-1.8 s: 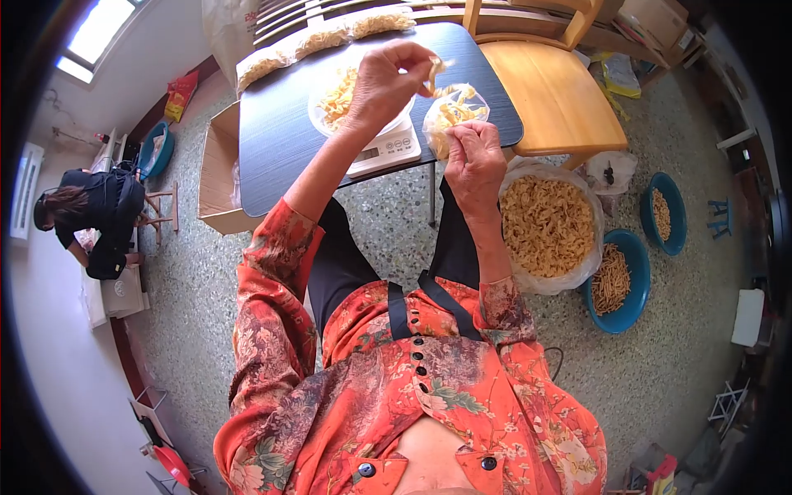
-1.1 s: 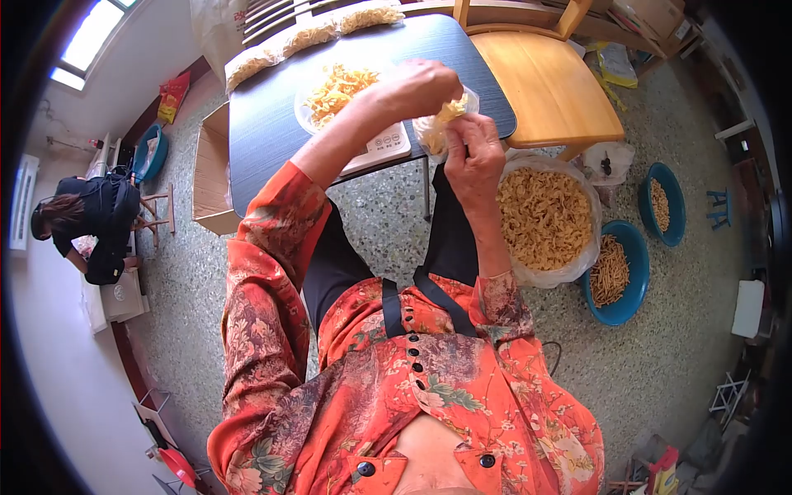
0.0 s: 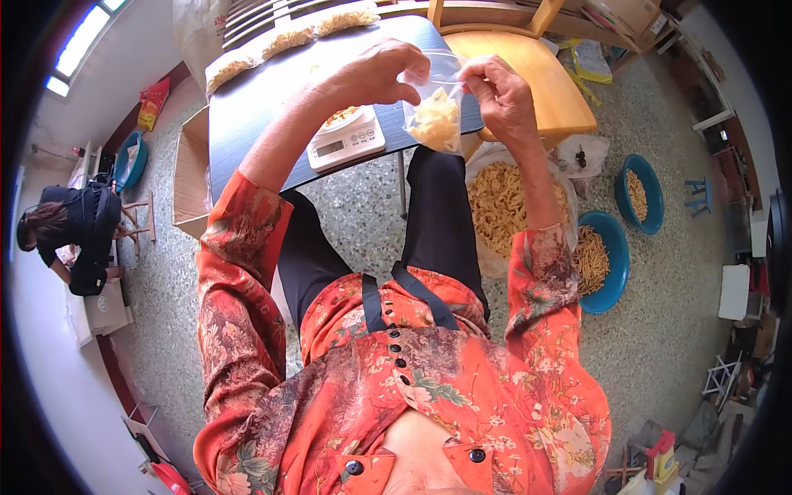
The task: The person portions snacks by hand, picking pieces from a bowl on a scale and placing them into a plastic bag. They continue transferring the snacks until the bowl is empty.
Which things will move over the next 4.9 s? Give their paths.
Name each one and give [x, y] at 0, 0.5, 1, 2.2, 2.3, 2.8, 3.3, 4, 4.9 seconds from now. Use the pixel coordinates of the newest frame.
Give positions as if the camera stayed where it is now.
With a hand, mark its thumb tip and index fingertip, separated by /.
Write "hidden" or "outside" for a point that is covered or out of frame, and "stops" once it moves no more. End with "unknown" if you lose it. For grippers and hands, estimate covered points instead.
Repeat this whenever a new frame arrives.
clear plastic snack bag: [436, 109] [465, 124] [451, 105] [438, 104] [424, 106] [422, 106] [432, 102] [423, 103] [407, 92]
left hand: [424, 95]/[424, 78] [458, 149]/[458, 120] [452, 123]/[422, 110] [429, 89]/[431, 91] [426, 89]/[427, 90] [412, 79]/[415, 79] [421, 85]/[426, 75] [413, 82]/[448, 59] [313, 46]/[314, 41]
right hand: [468, 77]/[464, 78] [484, 77]/[481, 77] [460, 124]/[477, 85] [456, 112]/[454, 91] [453, 111]/[451, 95] [449, 91]/[447, 83] [437, 83]/[439, 78] [432, 95]/[424, 90] [415, 90]/[409, 84]

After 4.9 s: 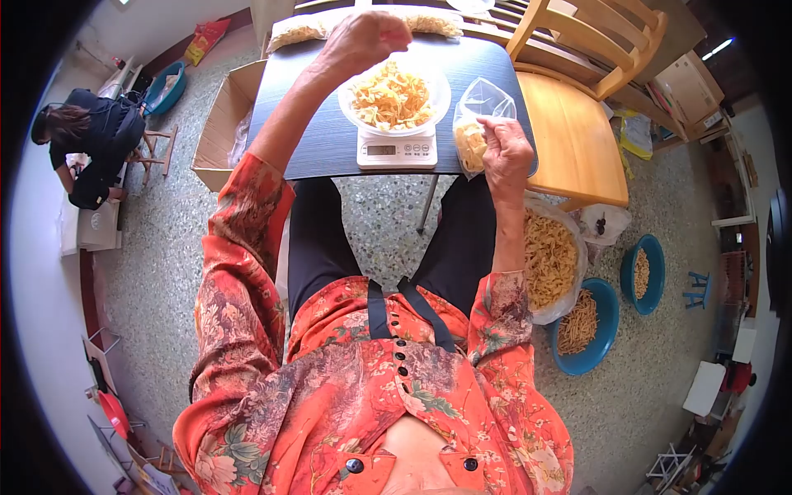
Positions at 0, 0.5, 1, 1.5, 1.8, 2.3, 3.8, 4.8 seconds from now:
pinch of yellow snack strips: hidden hidden [409, 70] [391, 41] [415, 46] [486, 96] hidden hidden
pinch of yellow snack strips: hidden hidden hidden hidden hidden hidden [392, 78] [481, 123]
left hand: [405, 44]/[407, 40] [420, 88]/[419, 71] [414, 66]/[413, 62] [380, 31]/[375, 32] [402, 34]/[396, 35] [483, 93]/[480, 90] [378, 96]/[381, 83] [485, 111]/[481, 103]
right hand: [487, 124]/[483, 116] [479, 139]/[476, 127] [481, 140]/[479, 128] [476, 137]/[474, 126] [476, 138]/[474, 128] [484, 140]/[482, 131] [488, 146]/[486, 142] [482, 147]/[480, 141]

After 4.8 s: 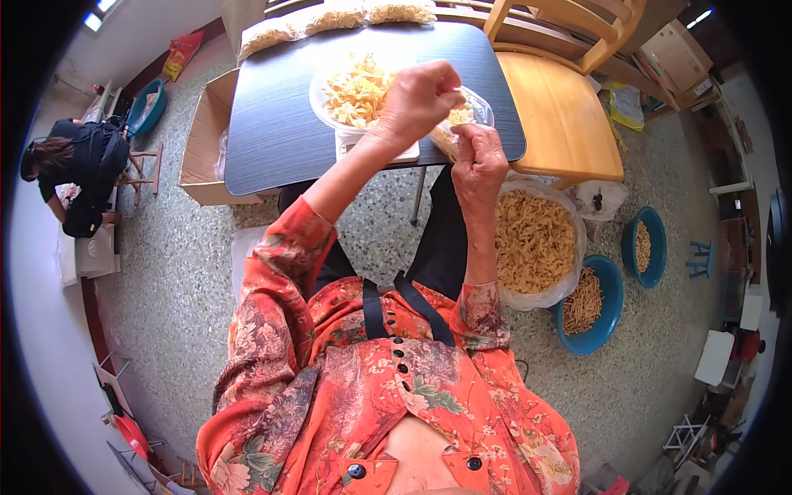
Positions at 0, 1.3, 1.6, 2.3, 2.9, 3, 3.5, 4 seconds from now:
clear plastic snack bag: [460, 124] [463, 123] [465, 124] [460, 120] [482, 121] [478, 120] [465, 124] [465, 124]
pinch of yellow snack strips: hidden hidden [370, 76] [418, 59] [476, 114] [472, 115] hidden hidden
left hand: [463, 96]/[458, 88] [367, 96]/[377, 85] [363, 74]/[366, 71] [404, 49]/[408, 48] [456, 133]/[472, 125] [450, 140]/[462, 134] [417, 84]/[422, 86] [367, 80]/[377, 67]
right hand: [463, 133]/[461, 127] [476, 136]/[474, 131] [478, 138]/[475, 132] [469, 135]/[467, 129] [480, 137]/[475, 131] stops

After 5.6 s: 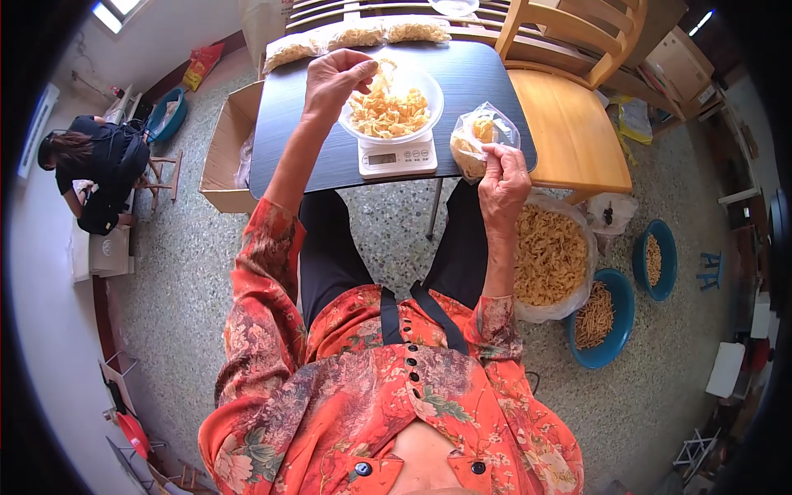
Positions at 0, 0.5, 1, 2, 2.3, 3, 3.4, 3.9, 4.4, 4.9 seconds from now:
clear plastic snack bag: hidden [479, 138] [479, 141] [499, 141] [483, 143] [481, 142] [483, 142] [491, 143] [501, 145] [484, 144]
pinch of yellow snack strips: [381, 74] [383, 62] [484, 107] [494, 144] hidden hidden hidden hidden hidden hidden
pinch of yellow snack strips: hidden hidden hidden hidden hidden [373, 89] [374, 65] [491, 140] [495, 143] hidden
left hand: [375, 65]/[373, 63] [361, 56]/[363, 57] [473, 97]/[471, 97] [482, 141]/[486, 138] [380, 83]/[390, 73] [374, 72]/[371, 70] [360, 56]/[362, 60] [488, 127]/[485, 122] [475, 163]/[480, 158] [462, 123]/[473, 123]

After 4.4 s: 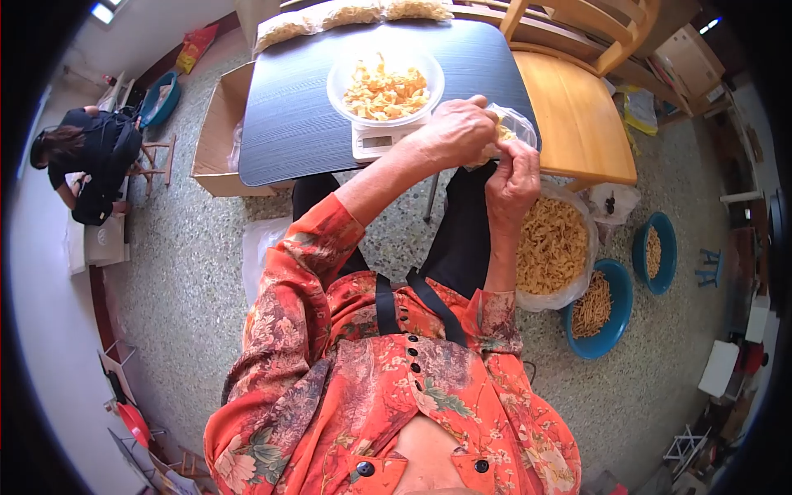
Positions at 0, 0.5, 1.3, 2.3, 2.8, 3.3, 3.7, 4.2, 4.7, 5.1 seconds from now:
clear plastic snack bag: [509, 131] [491, 130] [491, 129] [490, 130] [490, 129] [491, 128] [492, 129] [516, 134] stops
pinch of yellow snack strips: hidden hidden hidden [382, 48] [380, 37] [391, 16] [491, 79] [519, 120] [519, 129] hidden
left hand: [479, 149]/[485, 144] [468, 107]/[479, 107] [382, 79]/[380, 74] [375, 29]/[373, 23] [373, 30]/[369, 24] [356, 11]/[357, 9] [470, 67]/[468, 60] [504, 126]/[503, 123] [504, 139]/[508, 135] [499, 141]/[503, 134]

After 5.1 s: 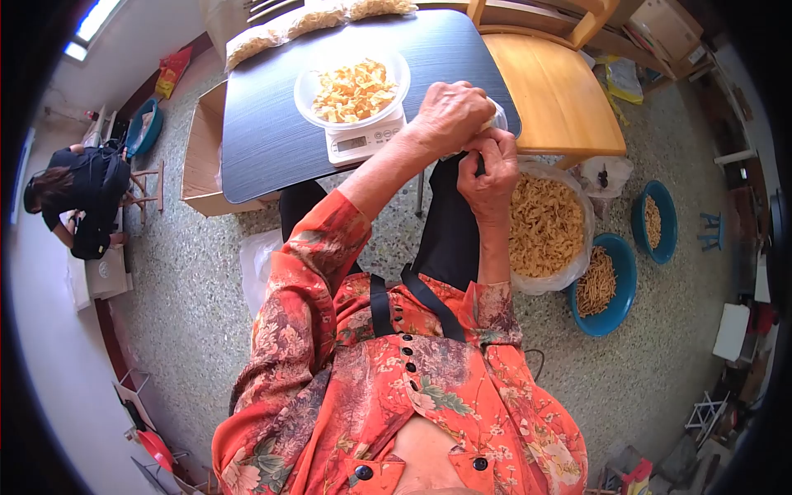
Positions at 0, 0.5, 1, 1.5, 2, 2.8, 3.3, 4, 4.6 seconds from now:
clear plastic snack bag: [493, 121] [481, 119] [462, 119] [462, 119] [462, 118] [482, 118] [460, 120] stops
pinch of yellow snack strips: hidden hidden hidden [349, 67] [387, 58] [482, 119] hidden hidden hidden
pinch of yellow snack strips: hidden hidden hidden hidden hidden hidden hidden [377, 71] [358, 41]
left hand: [473, 128]/[476, 120] [468, 117]/[477, 112] [356, 73]/[365, 66] [344, 55]/[342, 55] [373, 52]/[378, 50] [464, 128]/[464, 123] [398, 75]/[397, 69] [382, 75]/[365, 67] [352, 33]/[349, 35]
right hand: [475, 149]/[471, 143] [481, 147]/[476, 141] [477, 145]/[472, 138] [477, 145]/[472, 138] [475, 144]/[469, 137] [471, 141]/[470, 136] [471, 139]/[474, 138] [467, 138]/[470, 138] [464, 138]/[467, 136]

